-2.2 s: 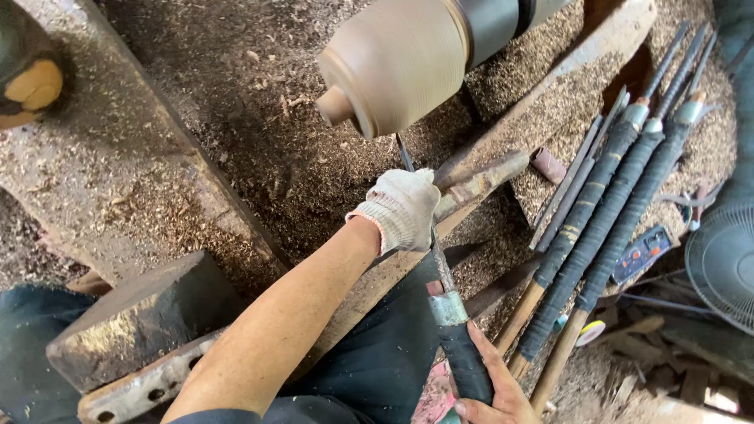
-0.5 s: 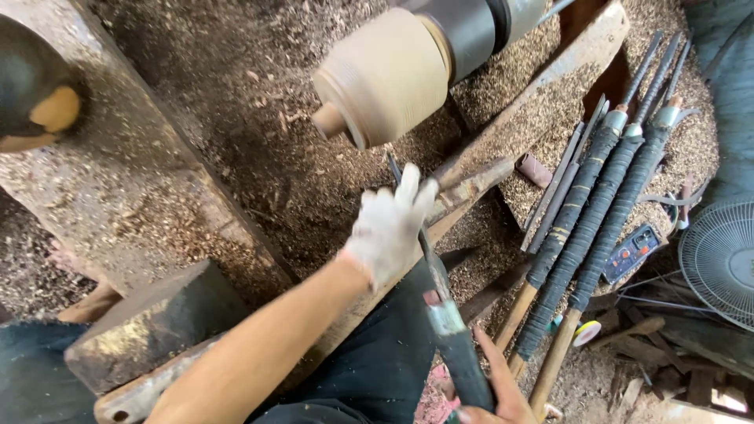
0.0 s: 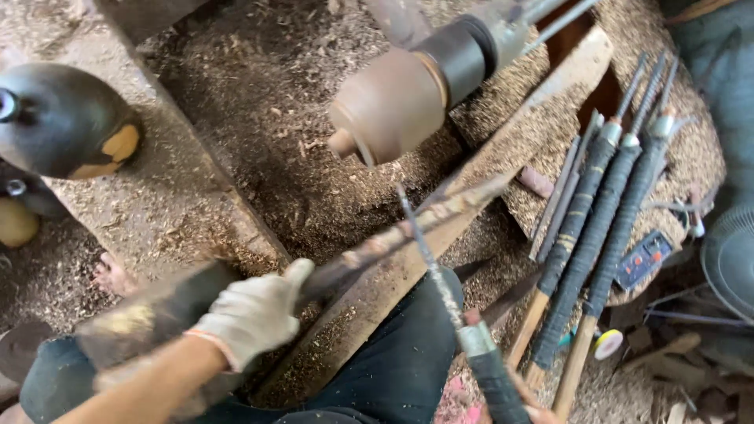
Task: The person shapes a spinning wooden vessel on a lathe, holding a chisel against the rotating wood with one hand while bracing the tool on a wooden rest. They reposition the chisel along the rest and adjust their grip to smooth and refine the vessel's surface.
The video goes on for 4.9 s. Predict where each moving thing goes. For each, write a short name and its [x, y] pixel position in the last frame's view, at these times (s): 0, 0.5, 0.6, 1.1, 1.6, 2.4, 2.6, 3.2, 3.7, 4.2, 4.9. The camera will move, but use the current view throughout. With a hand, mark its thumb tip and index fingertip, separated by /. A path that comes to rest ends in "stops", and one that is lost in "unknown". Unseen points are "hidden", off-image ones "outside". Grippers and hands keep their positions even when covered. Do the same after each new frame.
long chisel with black wrapped handle: [476, 342] [420, 369] [412, 373] [390, 331] [397, 330] [411, 327] [399, 329] [397, 331] [411, 325] [418, 316] [406, 316]
wooden tool rest bar with holes: [324, 278] [288, 281] [300, 274] [325, 268] stops
left hand: [283, 319]/[304, 268] [254, 300]/[275, 250] [277, 287]/[298, 239] [355, 249]/[359, 233] [359, 251]/[351, 240] [367, 254]/[362, 235] [363, 251]/[358, 233] [364, 250]/[360, 233] [373, 259]/[365, 236] [378, 263]/[368, 233] [365, 254]/[357, 230]

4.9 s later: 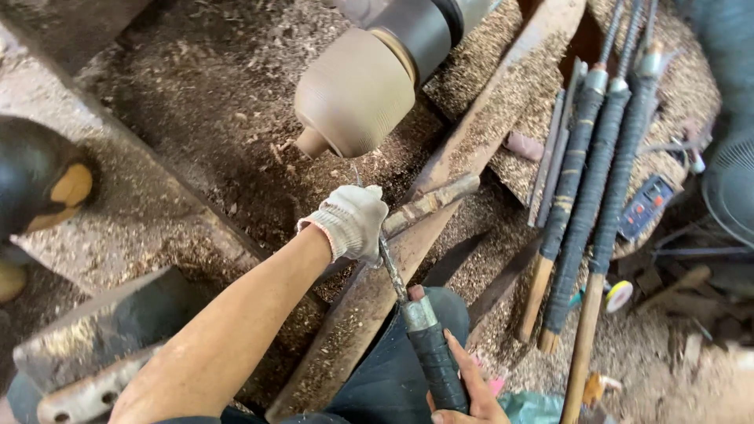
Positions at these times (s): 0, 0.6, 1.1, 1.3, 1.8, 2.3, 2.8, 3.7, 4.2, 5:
long chisel with black wrapped handle: [418, 316] [392, 327] [410, 320] [417, 314] [426, 308] [423, 301] [430, 305] [393, 331] [416, 319] [435, 294]
left hand: [367, 258]/[356, 234] [355, 250]/[356, 230] [361, 241]/[357, 228] [369, 252]/[359, 228] [378, 257]/[361, 224] [379, 258]/[359, 224] [382, 260]/[362, 222] [357, 246]/[363, 226] [366, 259]/[359, 229] [385, 257]/[364, 217]
right hand: [430, 410]/[446, 335] outside/[417, 354] [413, 416]/[441, 348] [424, 412]/[445, 336] [441, 397]/[454, 322] [444, 359]/[450, 314] [445, 391]/[460, 325] outside/[423, 359] [424, 420]/[446, 345] [457, 353]/[461, 304]

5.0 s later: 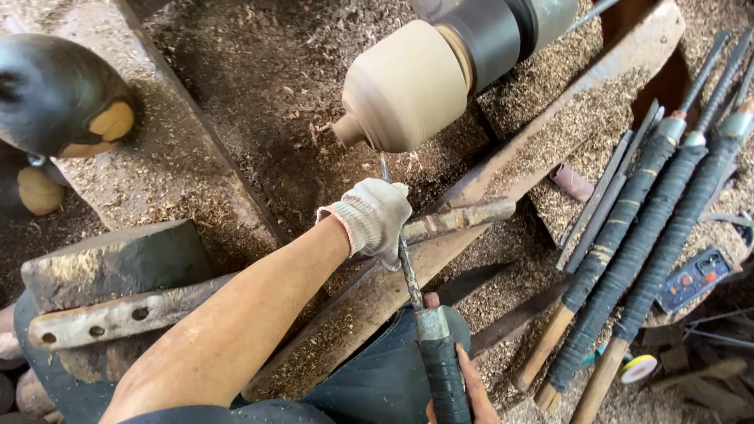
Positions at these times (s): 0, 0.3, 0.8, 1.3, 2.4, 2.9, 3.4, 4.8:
long chisel with black wrapped handle: [432, 325] [433, 317] [430, 301] [463, 330] [467, 309] [461, 313] [475, 307] [433, 319]
left hand: [388, 272]/[377, 227] [391, 272]/[376, 224] [391, 252]/[389, 215] [390, 123]/[342, 54] [421, 231]/[417, 216] [422, 231]/[419, 215] [424, 228]/[418, 215] [402, 244]/[401, 226]
right hand: [442, 395]/[458, 343] [462, 357]/[457, 329] [460, 349]/[461, 321] [490, 396]/[497, 357] [492, 411]/[494, 324] [476, 413]/[489, 330] [504, 404]/[502, 317] [431, 421]/[458, 338]

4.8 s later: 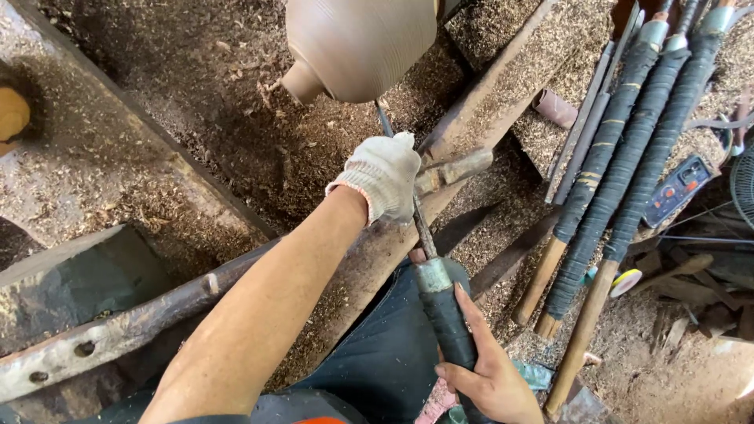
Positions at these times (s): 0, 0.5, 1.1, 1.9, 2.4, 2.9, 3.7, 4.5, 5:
long chisel with black wrapped handle: [432, 277] [454, 268] [456, 262] [432, 279] [437, 280] [470, 261] [467, 258] [440, 272] [456, 269]
left hand: [395, 203]/[391, 183] [409, 211]/[395, 182] [408, 216]/[393, 184] [399, 218]/[393, 186] [401, 222]/[395, 190] [419, 208]/[406, 181] [418, 208]/[406, 179] [411, 215]/[407, 177] [416, 211]/[409, 180]
right hand: [438, 372]/[457, 290] [475, 355]/[476, 272] [489, 349]/[485, 269] [438, 373]/[454, 294] [445, 370]/[459, 295] [499, 343]/[496, 269] [492, 346]/[493, 273] [445, 362]/[456, 294] [473, 361]/[474, 290]

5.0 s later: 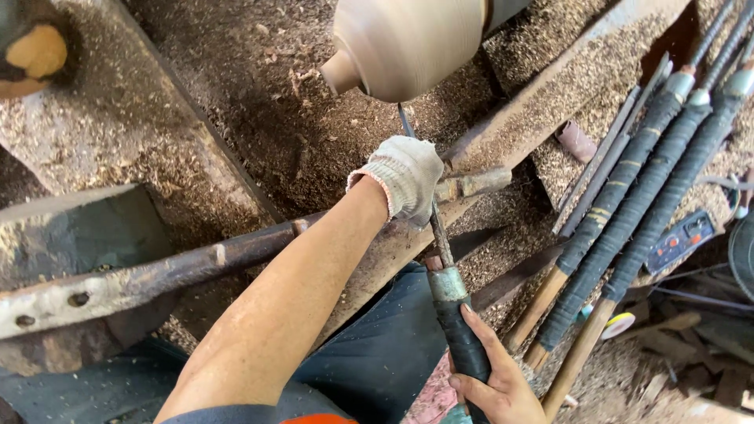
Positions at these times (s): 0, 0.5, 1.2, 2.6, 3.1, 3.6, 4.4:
long chisel with black wrapped handle: [447, 285] [475, 267] [472, 262] [477, 311] [460, 331] [436, 359] [341, 346]
black wooden vase with tan patches: [28, 47] [28, 47] [28, 47] [28, 47] [28, 47] outside outside
left hand: [413, 220]/[410, 189] [423, 207]/[413, 182] [427, 210]/[415, 176] [400, 55]/outside [356, 81]/[341, 38] outside outside
right hand: [452, 383]/[462, 310] [502, 355]/[496, 284] [500, 350]/[495, 281] [475, 365]/[476, 340] unknown

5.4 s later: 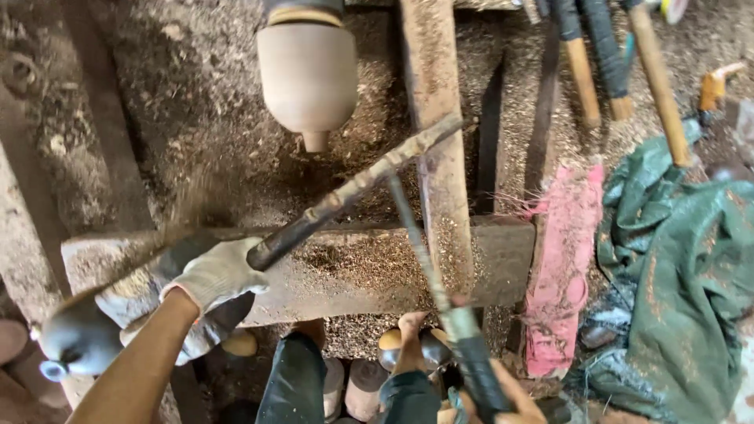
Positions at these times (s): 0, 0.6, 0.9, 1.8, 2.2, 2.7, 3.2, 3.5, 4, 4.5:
long chisel with black wrapped handle: [459, 324] [436, 279] [431, 263] [436, 256] [432, 257] [426, 258] [432, 252] [436, 251] [432, 255] [429, 258]
wooden tool rest bar with holes: [300, 227] [297, 251] stops
left hand: [265, 288]/[260, 255] [348, 181]/[377, 159] [370, 176]/[363, 162] [368, 183]/[358, 167] [370, 186]/[359, 166] [369, 173]/[362, 158] [366, 184]/[356, 155] [366, 188]/[360, 166] stops
right hand: [497, 414]/[484, 359] [465, 366]/[461, 293] [460, 345]/[462, 273] [479, 331]/[470, 262] [468, 332]/[464, 265] [454, 333]/[455, 270] [470, 325]/[467, 262] [475, 320]/[466, 261] [473, 330]/[462, 268] [468, 331]/[462, 270]

